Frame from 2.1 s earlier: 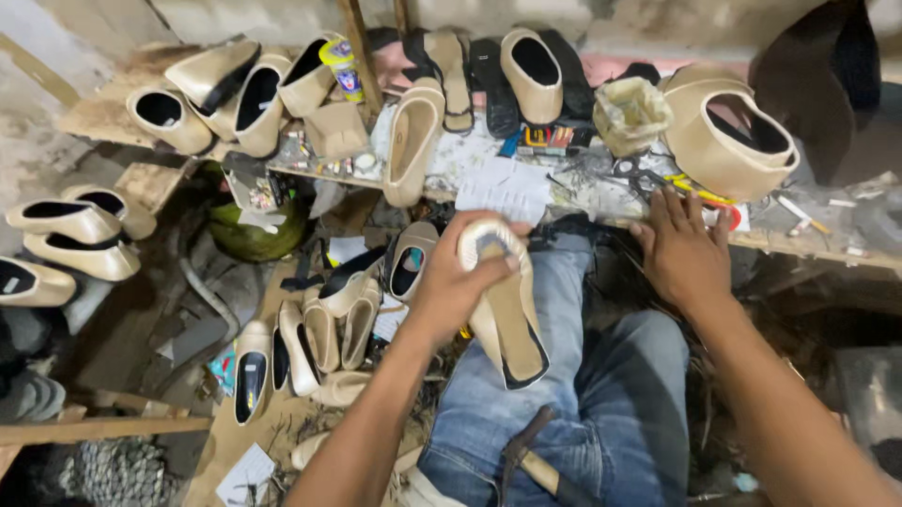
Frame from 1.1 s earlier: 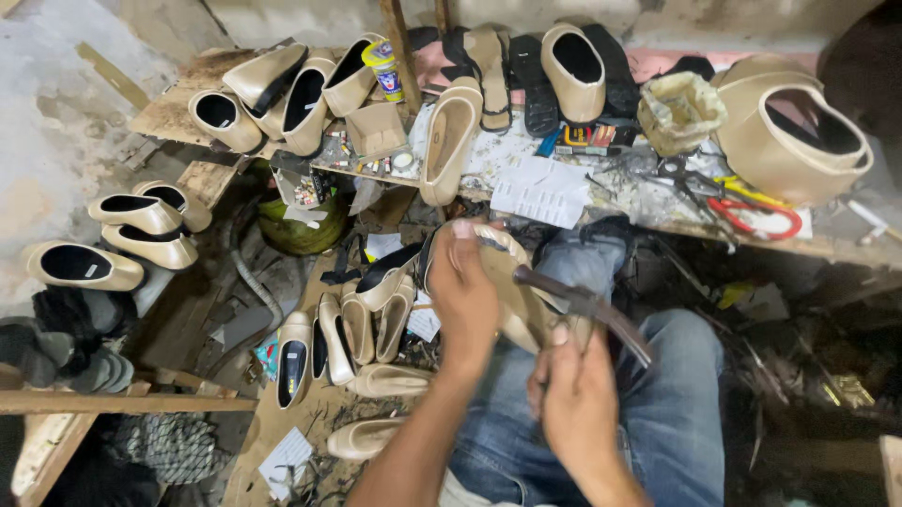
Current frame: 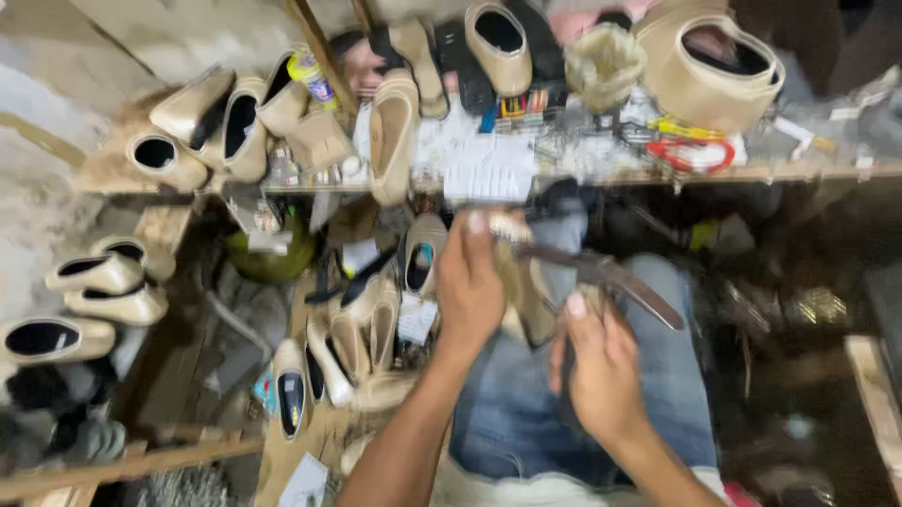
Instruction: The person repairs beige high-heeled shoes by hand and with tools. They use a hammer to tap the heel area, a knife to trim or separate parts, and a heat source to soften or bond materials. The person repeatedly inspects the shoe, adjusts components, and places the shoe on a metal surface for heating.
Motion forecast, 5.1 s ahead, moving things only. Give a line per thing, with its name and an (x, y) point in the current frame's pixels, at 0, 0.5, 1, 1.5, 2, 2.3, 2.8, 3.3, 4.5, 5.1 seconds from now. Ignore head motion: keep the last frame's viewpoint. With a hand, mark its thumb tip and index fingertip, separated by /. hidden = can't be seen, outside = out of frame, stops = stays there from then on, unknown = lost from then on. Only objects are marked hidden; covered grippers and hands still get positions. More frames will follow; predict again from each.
beige shoe on a last: (519, 282) (536, 275) (534, 276) (507, 276) (558, 293) (556, 260) (525, 244) (519, 244) (551, 268) outside
cobbler's hammer with black-wrapped handle: (592, 299) (671, 315) (619, 299) (511, 406) stops
left hand: (481, 216)/(504, 217) (494, 211)/(542, 218) (483, 206)/(543, 209) (396, 214)/(435, 191) (455, 255)/(482, 248) (454, 265)/(488, 271) (544, 268)/(507, 204) (541, 265)/(507, 201) (511, 218)/(535, 209) (615, 287)/(626, 277)
right hand: (579, 305)/(556, 328) (626, 305)/(603, 330) (618, 292)/(589, 321) (640, 330)/(589, 322) (616, 296)/(614, 242) (609, 215)/(604, 185) (517, 244)/(501, 200) (527, 252)/(506, 191) (609, 297)/(543, 296) outside

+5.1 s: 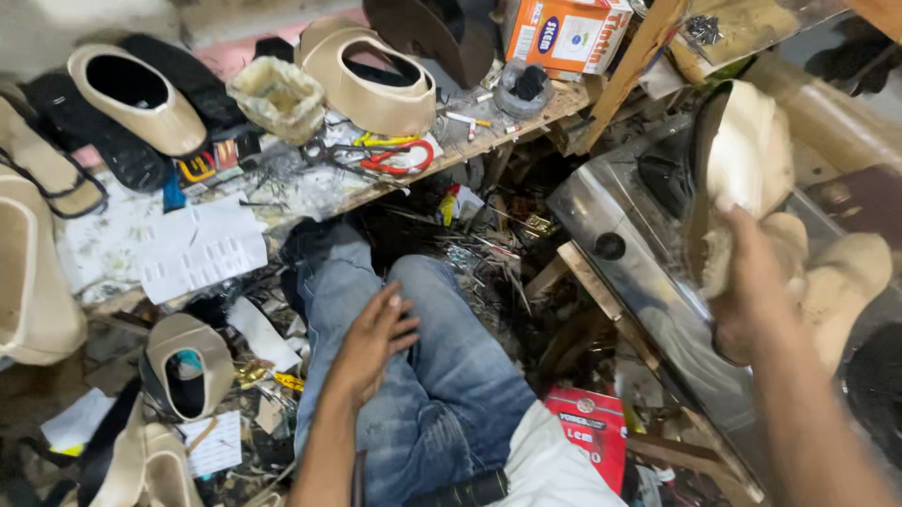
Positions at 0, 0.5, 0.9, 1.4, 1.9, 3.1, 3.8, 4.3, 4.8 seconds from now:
beige shoe on a last: (740, 176) (764, 132) (747, 138) (373, 311) (300, 341) (294, 316) (304, 320) (303, 317) (329, 310)
cobbler's hammer with black-wrapped handle: (437, 496) (437, 496) (437, 496) (437, 496) outside (402, 485) stops
dark metal pincers: (335, 155) (335, 155) (335, 155) (335, 155) (335, 155) (338, 295) (339, 315) (333, 307) (325, 211)
left hand: (396, 300)/(400, 285) (389, 300)/(398, 288) (405, 298)/(395, 273) (350, 364)/(341, 297) (288, 395)/(252, 361) (275, 326)/(245, 299) (297, 347)/(263, 307) (277, 349)/(247, 313) (319, 352)/(287, 316)
right hand: (718, 204)/(697, 204) (735, 192)/(817, 140) (730, 208)/(775, 154) (427, 300)/(395, 235) outside (345, 300)/(343, 275) (355, 321)/(355, 302) (349, 315)/(335, 298) (320, 229)/(323, 235)

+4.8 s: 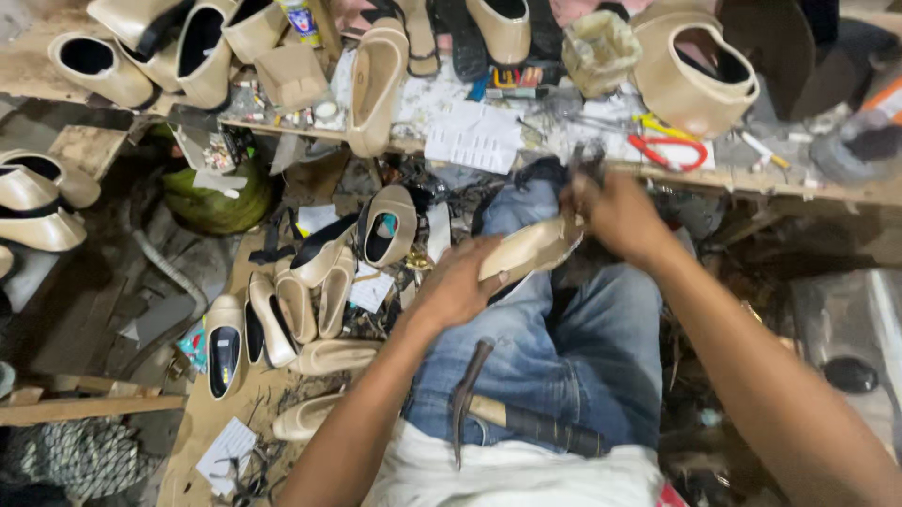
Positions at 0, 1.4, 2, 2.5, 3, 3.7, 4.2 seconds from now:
beige shoe on a last: (528, 253) (504, 257) (501, 264) (509, 263) (450, 223) (479, 277) (497, 270)
dark metal pincers: (585, 172) (523, 262) (520, 265) (597, 320) (523, 237) (467, 232) (508, 274)
left hand: (502, 278)/(496, 237) (500, 251)/(495, 218) (512, 238)/(513, 227) (518, 251)/(514, 224) (401, 246)/(421, 222) (476, 280)/(460, 252) (481, 276)/(464, 250)
right hand: (571, 184)/(566, 191) (531, 275)/(532, 260) (533, 289)/(536, 278) (586, 327)/(570, 330) (501, 256)/(514, 236) (483, 260)/(483, 229) (508, 293)/(521, 293)

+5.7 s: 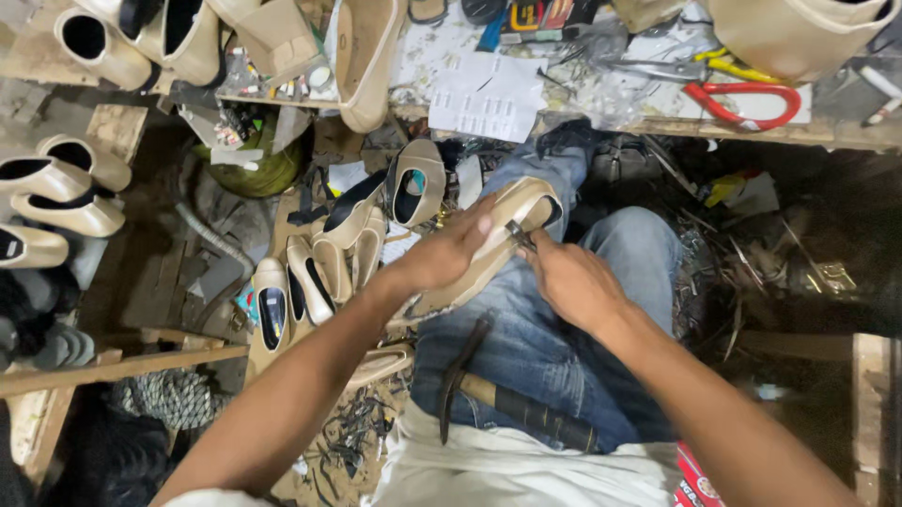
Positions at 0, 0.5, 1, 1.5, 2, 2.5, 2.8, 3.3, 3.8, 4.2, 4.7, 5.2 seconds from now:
beige shoe on a last: (479, 251) (488, 249) (506, 268) (499, 252) (500, 262) (489, 220) (482, 237) (483, 240) (472, 242) (473, 235) (533, 252) (708, 297)
cobbler's hammer with black-wrapped handle: (500, 399) (500, 399) (500, 399) (543, 367) (572, 355) (561, 304) (554, 274) (678, 227) (577, 241) (524, 336) (509, 390) (509, 390)
dark metal pincers: (521, 237) (604, 178) (709, 49) stops
left hand: (492, 220)/(491, 193) (498, 229)/(489, 199) (506, 244)/(517, 222) (468, 231)/(489, 211) (522, 241)/(517, 196) (466, 226)/(402, 172) (457, 253)/(406, 216) (446, 258)/(397, 228) (445, 262)/(390, 230) (433, 254)/(383, 225) (397, 216)/(466, 193) (577, 241)/(612, 234)
right hand: (527, 256)/(538, 247) (607, 208)/(628, 194) (609, 217)/(620, 183) (526, 395)/(533, 341) (552, 366)/(561, 347) (814, 337)/(795, 330) (557, 287)/(561, 296) (620, 238)/(604, 270) (580, 253)/(581, 279) (518, 343)/(522, 324) (618, 309)/(630, 271) (758, 354)/(666, 325)

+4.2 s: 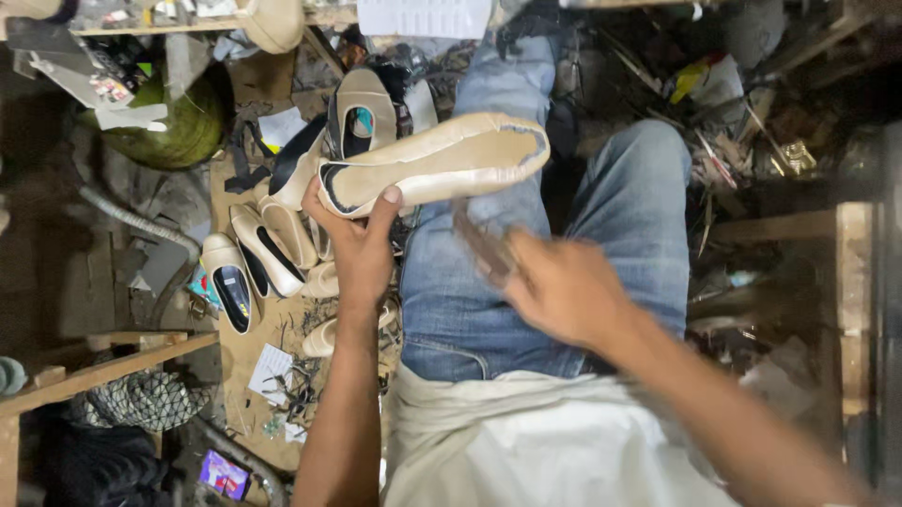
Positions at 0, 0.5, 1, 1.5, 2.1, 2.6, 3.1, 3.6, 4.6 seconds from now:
beige shoe on a last: (434, 163) (505, 171) (695, 189) outside outside (538, 167) (474, 175) (487, 173) (473, 157)
cobbler's hammer with black-wrapped handle: (507, 265) (499, 319) stops
left hand: (392, 192)/(327, 167) (341, 151)/(417, 114) (556, 146)/(590, 135) (396, 196)/(409, 185) (474, 202)/(462, 163) (521, 175)/(470, 76) (423, 166)/(434, 131) (432, 161)/(444, 138) (450, 137)/(450, 114)
right hand: (503, 273)/(503, 252) (604, 218)/(611, 175) (752, 240)/(652, 228) outside outside (593, 167)/(587, 161) (466, 178)/(470, 132) (453, 172)/(475, 156) (468, 198)/(477, 96)

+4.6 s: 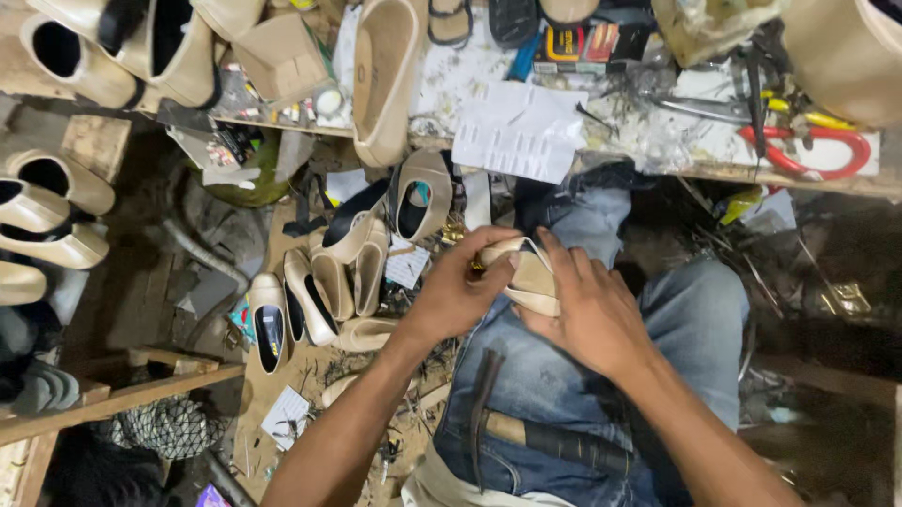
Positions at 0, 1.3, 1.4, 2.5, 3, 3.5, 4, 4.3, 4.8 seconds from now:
beige shoe on a last: (530, 279) (527, 267) (532, 267) (552, 274) (637, 309) (635, 297) (641, 317) (609, 306) (607, 307)
cobbler's hammer with black-wrapped handle: (533, 435) (533, 435) (533, 435) (533, 435) (533, 435) (533, 435) (522, 433) (696, 362) (657, 310)
left hand: (513, 259)/(514, 235) (506, 268)/(508, 227) (513, 267)/(511, 227) (555, 271)/(515, 206) (606, 251)/(622, 215) (627, 313)/(633, 223) (575, 313)/(571, 247) (579, 318)/(574, 250) (580, 322)/(569, 251)
right hand: (519, 315)/(543, 227) (523, 310)/(556, 229) (523, 312)/(556, 229) (542, 305)/(563, 233) (672, 293)/(625, 247) (619, 337)/(648, 232) (511, 454)/(503, 404) (635, 368)/(632, 321) (633, 335)/(629, 290)

